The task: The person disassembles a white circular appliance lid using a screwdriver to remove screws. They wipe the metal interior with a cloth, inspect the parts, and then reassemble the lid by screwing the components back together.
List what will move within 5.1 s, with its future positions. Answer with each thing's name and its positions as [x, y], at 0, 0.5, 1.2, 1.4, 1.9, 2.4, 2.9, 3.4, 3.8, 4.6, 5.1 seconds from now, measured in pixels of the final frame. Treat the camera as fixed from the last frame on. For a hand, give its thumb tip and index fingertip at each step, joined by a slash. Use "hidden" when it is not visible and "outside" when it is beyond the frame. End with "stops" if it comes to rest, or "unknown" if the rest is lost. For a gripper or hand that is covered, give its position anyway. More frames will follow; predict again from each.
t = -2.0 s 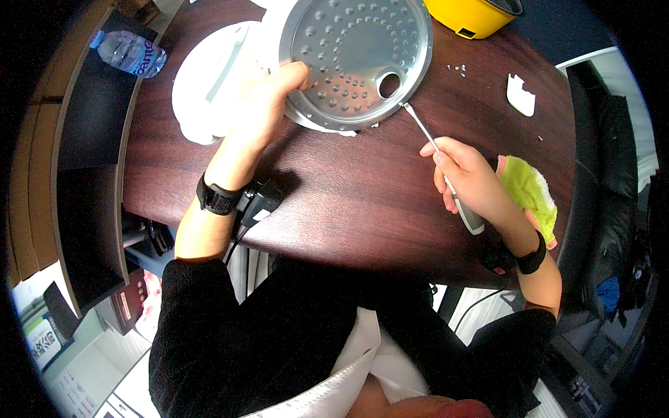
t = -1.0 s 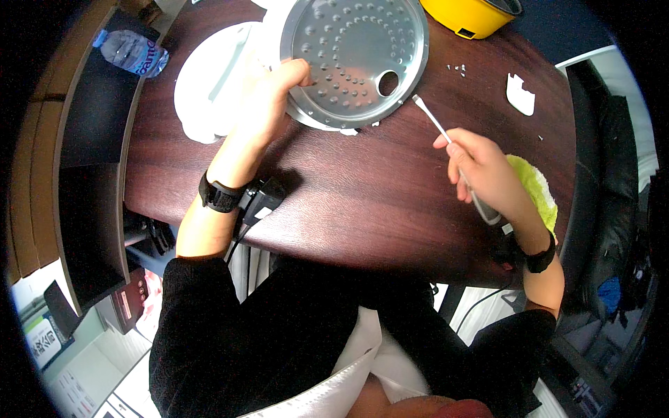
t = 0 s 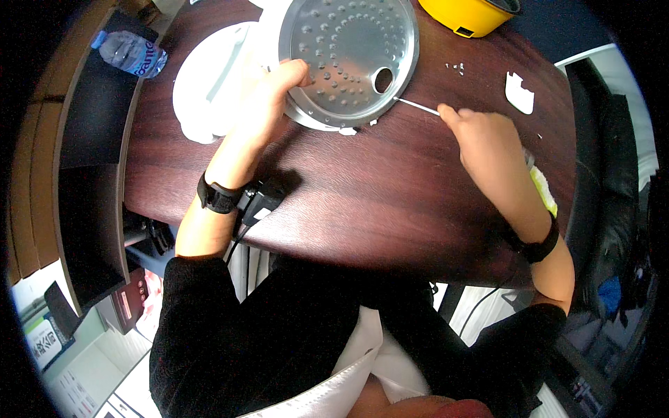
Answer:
gray-handled flathead screwdriver: [468, 131] [469, 147] [458, 162] [463, 161] [458, 160] [475, 116] [463, 158] [454, 164] [477, 112] [449, 168] [474, 111]
right hand: [457, 126]/[451, 119] [451, 136]/[443, 132] [439, 142]/[435, 142] [449, 144]/[443, 146] [443, 139]/[436, 140] [464, 115]/[455, 108] [449, 143]/[440, 148] [436, 143]/[432, 146] [463, 112]/[457, 106] [434, 147]/[425, 150] [463, 111]/[457, 104]

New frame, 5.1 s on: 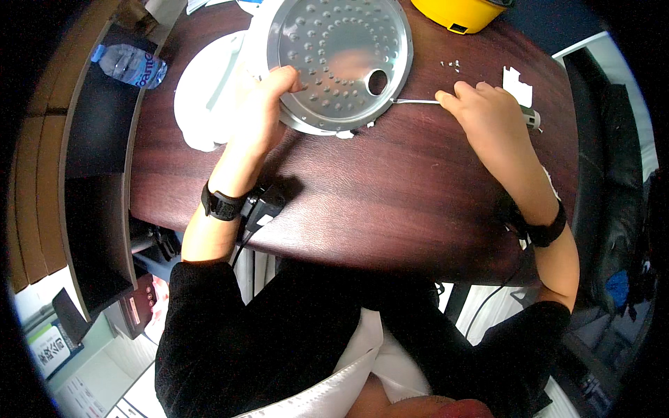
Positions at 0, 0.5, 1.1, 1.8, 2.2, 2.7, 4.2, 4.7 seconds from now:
dimpled metal inner lid plate: [341, 56] [341, 56] [343, 57] [344, 57] [343, 57] [344, 58] [359, 53] [346, 41]
white plastic lid ring: [320, 133] [320, 133] [320, 133] [320, 135] [320, 135] [320, 135] [270, 63] [252, 54]
gray-handled flathead screwdriver: [470, 108] [451, 169] [451, 159] [466, 144] [456, 156] [463, 140] [435, 112] [430, 98]
left hand: [294, 76]/[298, 78] [292, 74]/[298, 78] [294, 76]/[300, 77] [296, 78]/[301, 76] [294, 81]/[299, 75] [296, 76]/[304, 79] [310, 106]/[308, 81] [297, 101]/[299, 91]
right hand: [459, 107]/[452, 101] [435, 147]/[424, 153] [434, 138]/[431, 141] [445, 130]/[442, 132] [436, 137]/[433, 141] [447, 131]/[448, 128] [406, 93]/[410, 106] [405, 76]/[406, 86]

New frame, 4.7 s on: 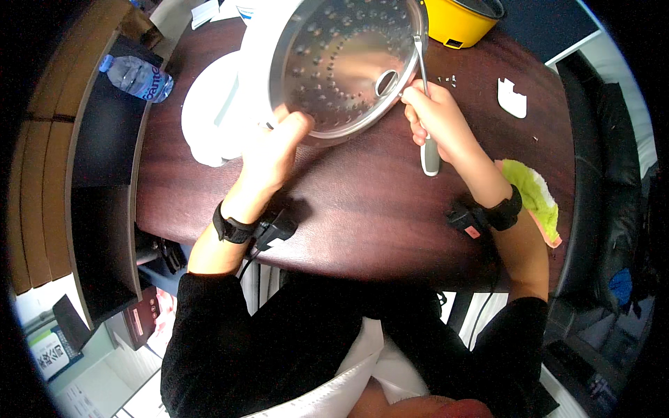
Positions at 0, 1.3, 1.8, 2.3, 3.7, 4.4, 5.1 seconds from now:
dimpled metal inner lid plate: [348, 61] [367, 69] [385, 77] [386, 61] [390, 91] [401, 107] [397, 106]
white plastic lid ring: [259, 73] [366, 144] [383, 155] [389, 149] [385, 147] [411, 158] [411, 158]
white round outer lid: [222, 107] [222, 107] [222, 107] [222, 107] [222, 107] [222, 107] [238, 104]
gray-handled flathead screwdriver: [428, 113] [460, 122] [467, 123] [463, 118] [473, 131] [496, 148] [470, 95]
small metal screw: hidden hidden [426, 108] [417, 116] hidden hidden [308, 117]
left hand: [304, 119]/[305, 110] [303, 69]/[299, 67] [366, 101]/[368, 70] [422, 126]/[419, 114] [347, 104]/[346, 99] [312, 115]/[314, 107] [227, 109]/[205, 89]
right hand: [404, 92]/[405, 102] [441, 92]/[450, 113] [441, 94]/[440, 110] [431, 102]/[424, 115] [444, 99]/[445, 118] [477, 122]/[481, 123] [445, 153]/[446, 116]

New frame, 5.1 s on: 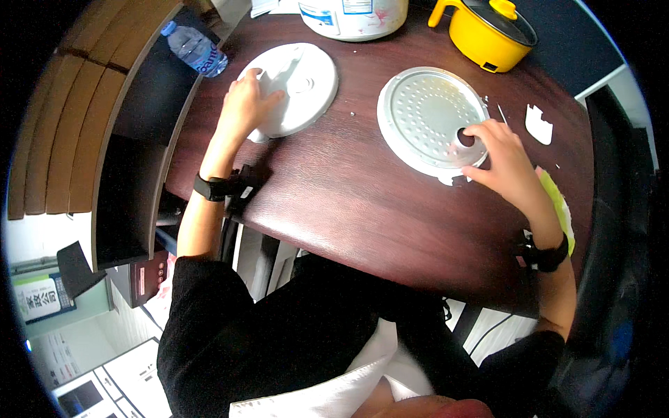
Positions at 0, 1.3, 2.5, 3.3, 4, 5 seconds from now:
dimpled metal inner lid plate: [435, 117] [415, 75] [300, 41] [299, 66] [308, 56] [297, 66]
white round outer lid: [290, 90] [295, 48] [238, 72] [244, 78] [247, 79] [240, 83]
left hand: [279, 91]/[262, 70] [286, 29]/[313, 16] [295, 60]/[312, 44] [289, 58]/[312, 50] [300, 56]/[322, 48] [289, 61]/[321, 52]
right hand: [473, 165]/[477, 131] [443, 37]/[452, 65] [285, 94]/[280, 71] [265, 99]/[257, 35] [272, 75]/[276, 7] [258, 109]/[248, 17]

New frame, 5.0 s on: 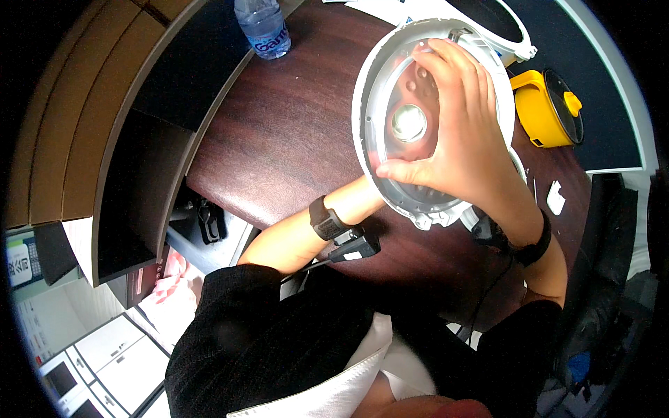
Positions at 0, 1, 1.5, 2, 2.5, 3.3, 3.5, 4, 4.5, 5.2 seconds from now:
dimpled metal inner lid plate: [426, 120] [435, 131] [440, 129] [438, 119] [439, 123] [444, 127] [448, 130] [454, 139] [471, 139] hidden
white round outer lid: [364, 115] [375, 116] [377, 117] [366, 109] [365, 112] [367, 118] [371, 122] [383, 130] [427, 125] [533, 190]
left hand: [423, 114]/[437, 103] [429, 109]/[444, 99] [434, 109]/[446, 96] [435, 111]/[448, 98] [431, 110]/[445, 95] [428, 108]/[444, 94] [432, 109]/[447, 93] [436, 116]/[450, 98] [455, 119]/[455, 98] [536, 225]/[520, 142]
right hand: [388, 162]/[425, 53] [413, 98]/[441, 47] [426, 97]/[444, 50] [420, 134]/[450, 59] [415, 154]/[454, 70] [436, 168]/[461, 79] [436, 172]/[462, 82] [435, 180]/[466, 92] [443, 183]/[497, 113] [552, 218]/[544, 187]

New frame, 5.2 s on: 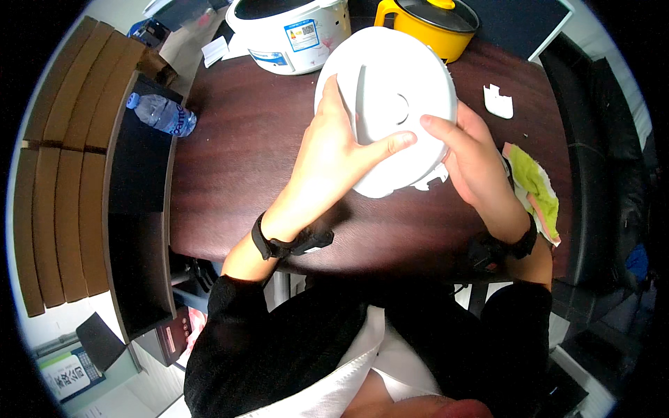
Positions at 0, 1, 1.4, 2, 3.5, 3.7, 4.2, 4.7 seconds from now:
white round outer lid: [387, 107] [411, 119] [406, 126] [400, 127] [400, 113] [387, 112] [297, 181] [273, 173]
left hand: [409, 137]/[350, 75] [367, 95]/[370, 93] [369, 130]/[370, 126] [371, 137]/[359, 139] [350, 121]/[344, 119] [313, 113]/[318, 115] [236, 168]/[240, 163] [228, 155]/[228, 145]
right hand: [427, 116]/[411, 94] [471, 101]/[453, 96] [451, 98]/[438, 97] [437, 98]/[430, 90] [450, 80]/[438, 75] [448, 83]/[431, 81] [361, 196]/[349, 168] [446, 191]/[433, 187]

